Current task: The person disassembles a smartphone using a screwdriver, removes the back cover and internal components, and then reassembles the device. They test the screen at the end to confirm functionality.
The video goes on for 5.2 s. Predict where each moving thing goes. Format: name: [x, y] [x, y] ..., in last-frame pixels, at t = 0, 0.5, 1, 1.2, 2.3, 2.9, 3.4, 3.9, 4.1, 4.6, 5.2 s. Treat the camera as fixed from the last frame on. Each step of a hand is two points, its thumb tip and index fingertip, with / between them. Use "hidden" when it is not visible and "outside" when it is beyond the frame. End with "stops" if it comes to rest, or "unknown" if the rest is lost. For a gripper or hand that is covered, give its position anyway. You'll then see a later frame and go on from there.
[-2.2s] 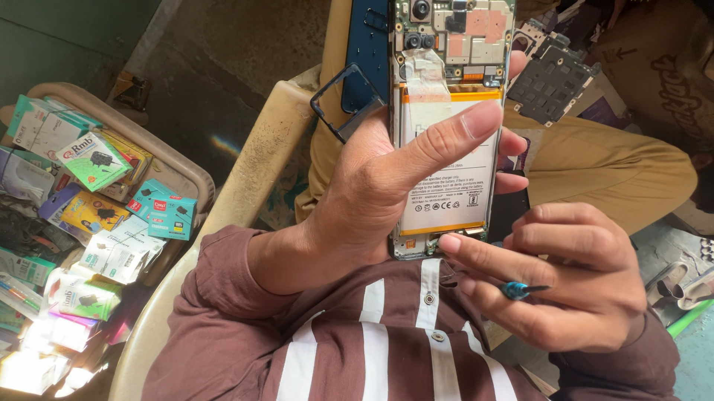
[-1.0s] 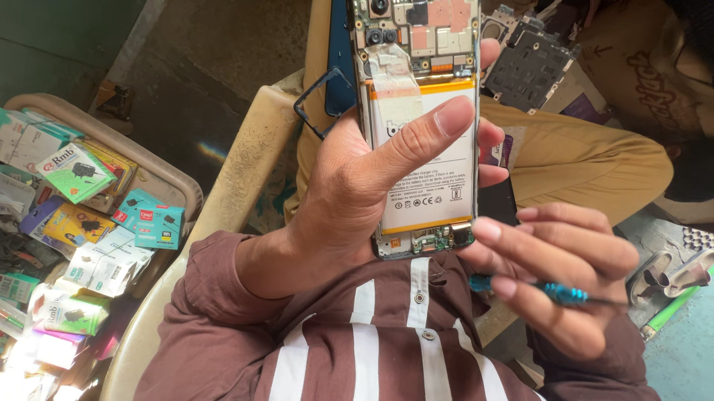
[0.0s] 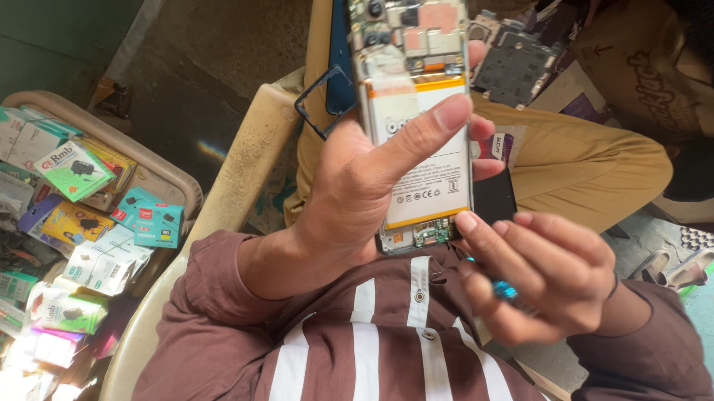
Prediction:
opened smartphone: [415, 117] [417, 114] [422, 112] [428, 113] [426, 110] [432, 111] [454, 148] [451, 163] [459, 178] [475, 187] [478, 201]
teal screwdriver: [502, 288] [509, 285] [521, 286] [529, 296] [515, 278] [516, 282] [607, 167] [696, 178] [618, 154] [644, 140] [619, 122]
black motherboard cover plate: [513, 62] [513, 62] [513, 62] [513, 62] [513, 62] [513, 62] [570, 96] [628, 93] [514, 118] [526, 122] [534, 141]
left hand: [449, 109]/[468, 64] [453, 110]/[470, 61] [457, 106]/[479, 59] [459, 110]/[484, 64] [457, 97]/[484, 53] [452, 111]/[485, 62] [462, 174]/[497, 105] [378, 121]/[499, 138] [376, 113]/[501, 167] [397, 123]/[504, 173] [425, 144]/[506, 188]
right hand: [469, 245]/[480, 266] [472, 246]/[487, 264] [476, 237]/[493, 265] [482, 242]/[498, 270] [468, 236]/[490, 260] [469, 238]/[490, 262] [519, 150]/[601, 134] [567, 151]/[682, 133] [507, 171]/[591, 141] [504, 162]/[609, 117] [518, 156]/[599, 105]

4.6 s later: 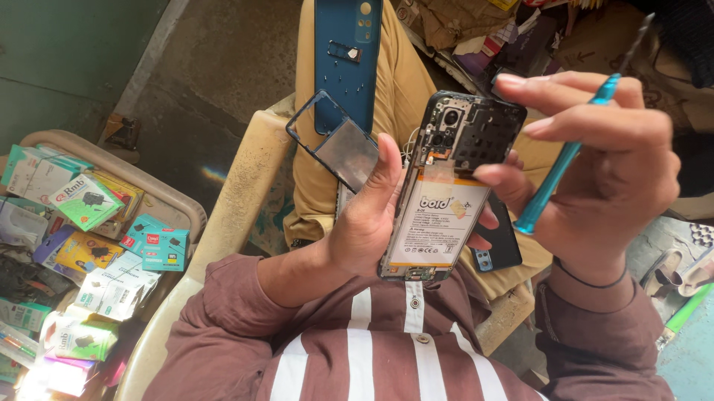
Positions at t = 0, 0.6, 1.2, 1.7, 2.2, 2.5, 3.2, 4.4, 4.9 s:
opened smartphone: [448, 192] [453, 203] [450, 194] [447, 198] [438, 194] [437, 194] [422, 233] [424, 272] [390, 251]
teal screwdriver: [578, 139] [557, 125] [532, 121] [527, 126] [533, 131] [532, 127] [500, 157] hidden [470, 233]
black motherboard cover plate: [474, 131] [485, 146] [473, 151] [459, 160] [453, 153] [450, 152] [434, 183] hidden hidden
left hand: [376, 141]/[476, 178] [402, 157]/[481, 191] [445, 177]/[468, 185] [454, 182]/[456, 181] [443, 176]/[449, 185] [440, 174]/[450, 175] [405, 209]/[440, 155] [408, 261]/[415, 246] [392, 235]/[406, 209]
right hand: [469, 167]/[546, 122] [480, 161]/[538, 113] [477, 158]/[518, 105] [472, 155]/[513, 109] [476, 154]/[514, 116] [476, 153]/[516, 115] [459, 175]/[487, 146] [414, 186]/[414, 149] [431, 241]/[459, 221]

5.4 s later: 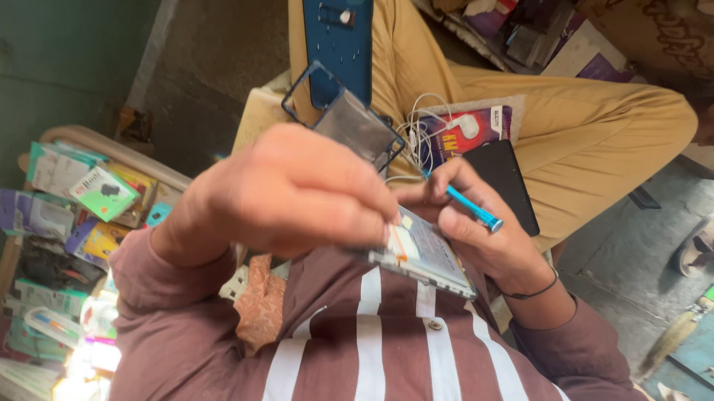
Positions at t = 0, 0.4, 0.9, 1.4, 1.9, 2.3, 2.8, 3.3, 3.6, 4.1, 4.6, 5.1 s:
opened smartphone: [411, 247] [402, 249] [392, 265] [370, 257] [377, 257] [377, 257] [375, 255] [370, 252] [371, 249] [372, 245] [379, 237] [402, 229]
teal screwdriver: [460, 198] [479, 206] [442, 223] [456, 233] [457, 240] [459, 240] [456, 238] [455, 235] [458, 235] [460, 222] [459, 211] [492, 212]
left hand: [367, 233]/[373, 229] [366, 237]/[366, 248] [373, 253]/[388, 254] [365, 251]/[375, 238] [373, 255]/[381, 237] [372, 253]/[377, 232] [371, 252]/[374, 231] [371, 247]/[365, 222] [374, 244]/[372, 217] [379, 240]/[376, 188] [375, 137]/[389, 183] [390, 244]/[408, 211]
right hand: [446, 220]/[442, 196] [438, 234]/[456, 197] [408, 245]/[409, 210] [419, 252]/[440, 233] [412, 265]/[437, 244] [413, 266]/[434, 246] [411, 265]/[432, 245] [411, 255]/[431, 227] [406, 246]/[438, 220] [404, 231]/[440, 211] [410, 216]/[445, 201] [434, 209]/[476, 202]

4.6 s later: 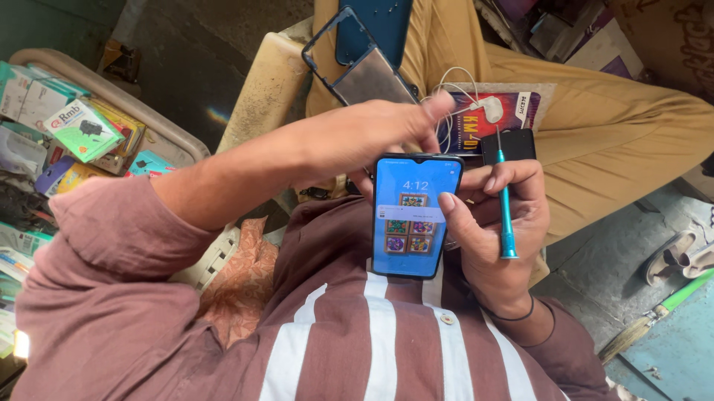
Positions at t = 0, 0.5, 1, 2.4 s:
opened smartphone: [413, 217] [438, 212] [493, 177] [531, 129]
teal screwdriver: [505, 203] [542, 209] [617, 194] [621, 235]
left hand: [441, 106]/[429, 160] [424, 226]/[445, 194] [426, 166]/[499, 182] [446, 125]/[531, 136]
right hand: [449, 200]/[490, 190] [477, 196]/[527, 196] [545, 172]/[603, 184] [548, 227]/[580, 204]

